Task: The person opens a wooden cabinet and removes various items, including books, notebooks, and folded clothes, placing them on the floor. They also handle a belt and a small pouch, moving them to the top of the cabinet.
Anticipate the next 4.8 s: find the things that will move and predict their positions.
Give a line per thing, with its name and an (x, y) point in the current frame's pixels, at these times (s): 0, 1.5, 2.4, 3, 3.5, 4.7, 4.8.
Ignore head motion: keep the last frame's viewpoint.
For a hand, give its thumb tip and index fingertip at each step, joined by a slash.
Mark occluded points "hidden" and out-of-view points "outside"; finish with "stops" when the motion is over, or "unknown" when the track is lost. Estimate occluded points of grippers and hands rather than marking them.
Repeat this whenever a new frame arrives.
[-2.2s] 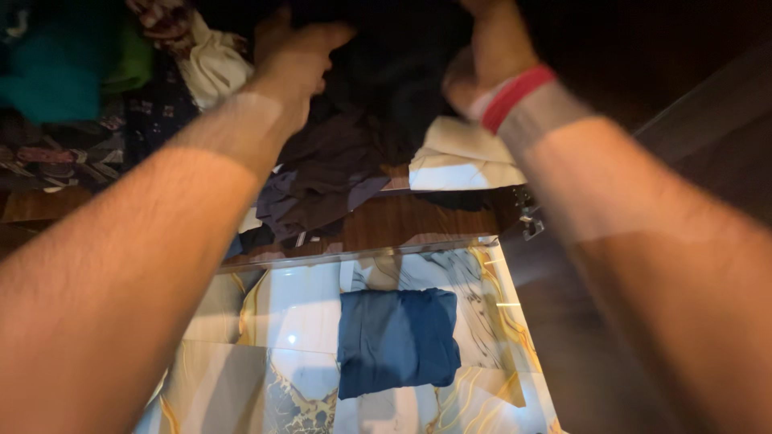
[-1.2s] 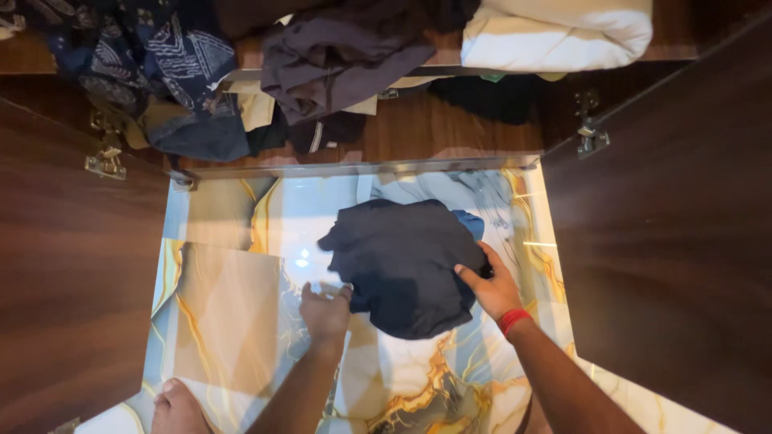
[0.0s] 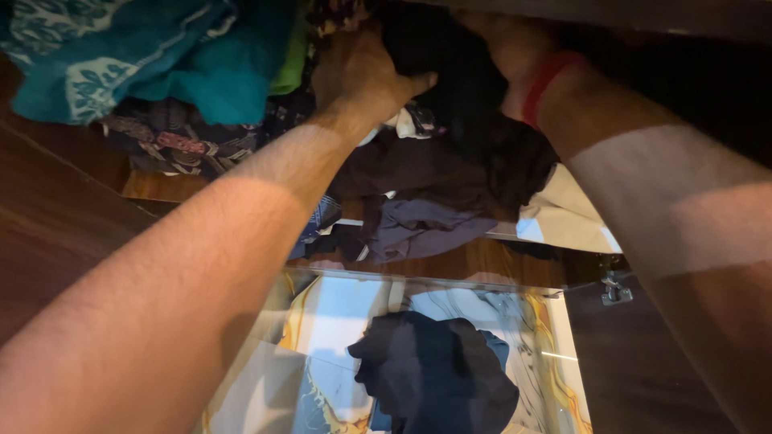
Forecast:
black and floral clothes bundle: (440, 72) (459, 95) (434, 148) (505, 351) hidden (437, 414) outside
left hand: (432, 79)/(376, 22) (418, 159)/(373, 47) (390, 93)/(357, 59) (308, 107)/(313, 109) (387, 185)/(500, 160) (404, 371)/(381, 340) (393, 347)/(374, 311)
right hand: (467, 13)/(456, 22) (549, 38)/(566, 26) (520, 67)/(511, 56) (645, 221)/(544, 143) (718, 231)/(656, 115) (479, 355)/(508, 341) (510, 325)/(528, 310)

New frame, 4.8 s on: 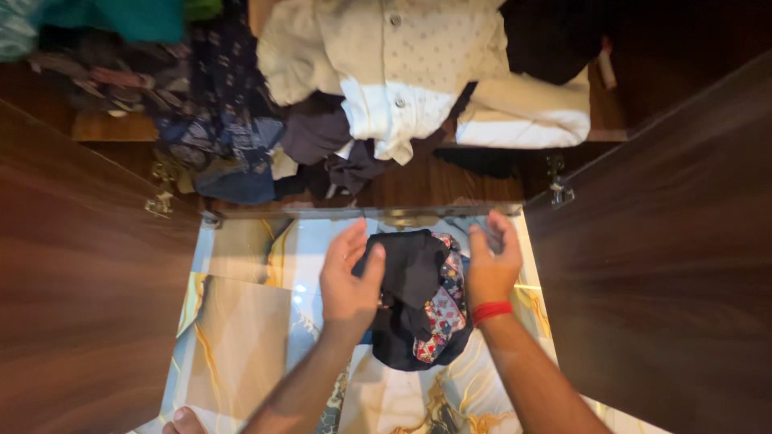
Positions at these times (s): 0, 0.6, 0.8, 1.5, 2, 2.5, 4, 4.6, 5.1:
white dotted button shirt: (386, 66) (399, 56) (399, 78) (456, 239) (424, 287) (409, 301) (382, 317) stops
teal leaf-print cloth: (103, 18) (103, 18) (103, 18) hidden hidden hidden outside (119, 7) (150, 87)
left hand: (375, 251)/(356, 225) (374, 62)/(340, 72) (366, 58)/(358, 62) (416, 264)/(406, 250) (402, 311)/(383, 303) (406, 311)/(377, 266) outside outside (39, 82)/(115, 68)
right hand: (472, 227)/(487, 214) (434, 23)/(438, 39) (437, 38)/(438, 47) (489, 251)/(483, 236) (435, 298)/(448, 308) (424, 286)/(428, 274) outside outside (250, 82)/(236, 50)

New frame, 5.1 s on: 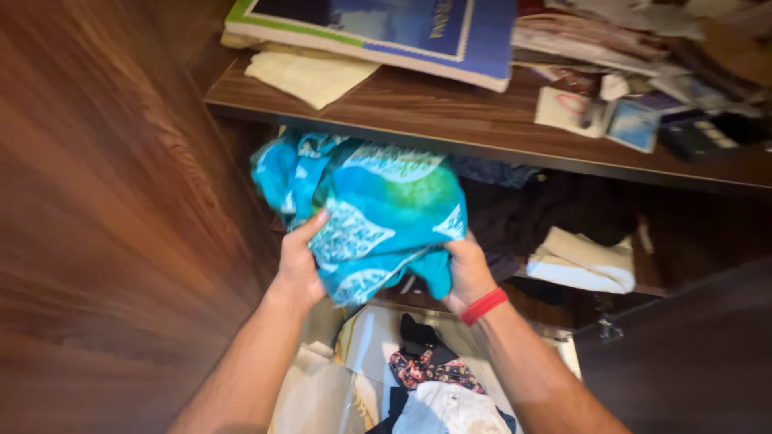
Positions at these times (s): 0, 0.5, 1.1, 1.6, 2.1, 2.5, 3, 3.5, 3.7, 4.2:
teal leaf-print cloth: (368, 217) (388, 264) (478, 413) outside outside outside outside (433, 397) stops
left hand: (326, 211)/(350, 203) (343, 284)/(356, 265) (394, 404)/(412, 385) outside outside outside outside (372, 411)/(360, 371) (340, 318)/(338, 295) (309, 184)/(291, 174)
right hand: (432, 229)/(422, 208) (457, 307)/(446, 275) outside/(525, 426) outside outside outside outside outside/(537, 410) (493, 352)/(493, 316) (398, 181)/(394, 180)

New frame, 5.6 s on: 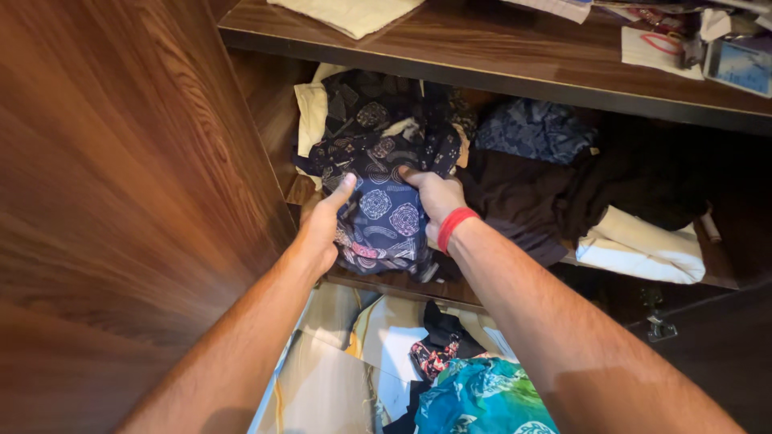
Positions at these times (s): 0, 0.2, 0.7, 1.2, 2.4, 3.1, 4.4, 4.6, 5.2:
navy patterned clothes bundle: (380, 187) (389, 196) (461, 302) outside outside stops
dark brown garment: (513, 205) (513, 205) (513, 205) (513, 205) (513, 205) (494, 220) outside outside outside
left hand: (354, 185)/(359, 183) (363, 189)/(364, 182) (421, 304)/(418, 272) outside (442, 365)/(416, 332) (513, 210)/(476, 206) outside outside outside/(400, 412)
right hand: (403, 171)/(401, 174) (414, 179)/(414, 178) (497, 290)/(500, 258) outside (604, 431)/(625, 422) (542, 187)/(536, 191) outside outside outside

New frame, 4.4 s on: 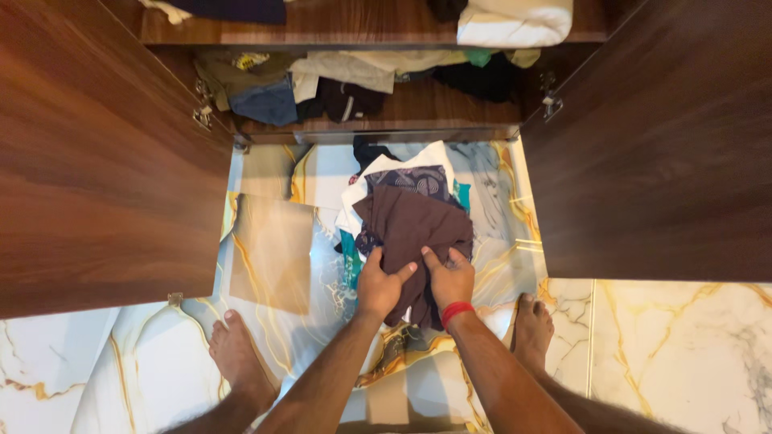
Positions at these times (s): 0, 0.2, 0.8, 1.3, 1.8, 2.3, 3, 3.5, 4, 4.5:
teal leaf-print cloth: (350, 259) (350, 259) (350, 259) (465, 290) (501, 284) (541, 281) (633, 180) (633, 180) hidden hidden
navy patterned clothes bundle: (410, 181) (410, 181) (410, 181) (422, 148) (462, 143) (501, 155) (460, 134) stops
dark brown garment: (416, 241) (415, 239) (416, 243) (415, 246) (446, 244) (482, 252) (431, 123) stops
left hand: (413, 267)/(381, 249) (413, 261)/(379, 244) (393, 229)/(335, 207) (368, 211)/(386, 214) (402, 209)/(416, 214) (441, 218)/(452, 221) (357, 130)/(344, 118) outside outside outside
right hand: (425, 249)/(428, 255) (425, 244)/(428, 250) (505, 219)/(502, 213) (482, 193)/(466, 192) (506, 199)/(491, 196) (546, 215)/(526, 219) (630, 86)/(589, 97) outside outside outside

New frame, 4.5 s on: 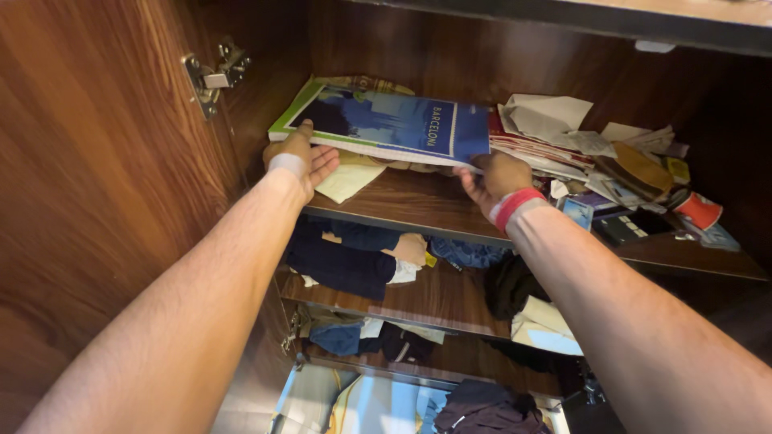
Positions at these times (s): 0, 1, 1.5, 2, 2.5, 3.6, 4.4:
blue Barcelona notebook: (384, 123) (418, 161) outside outside outside outside hidden
left hand: (310, 124)/(314, 134) outside outside outside outside outside (288, 293)/(283, 285)
right hand: (478, 156)/(471, 156) outside outside outside outside outside (480, 306)/(457, 301)

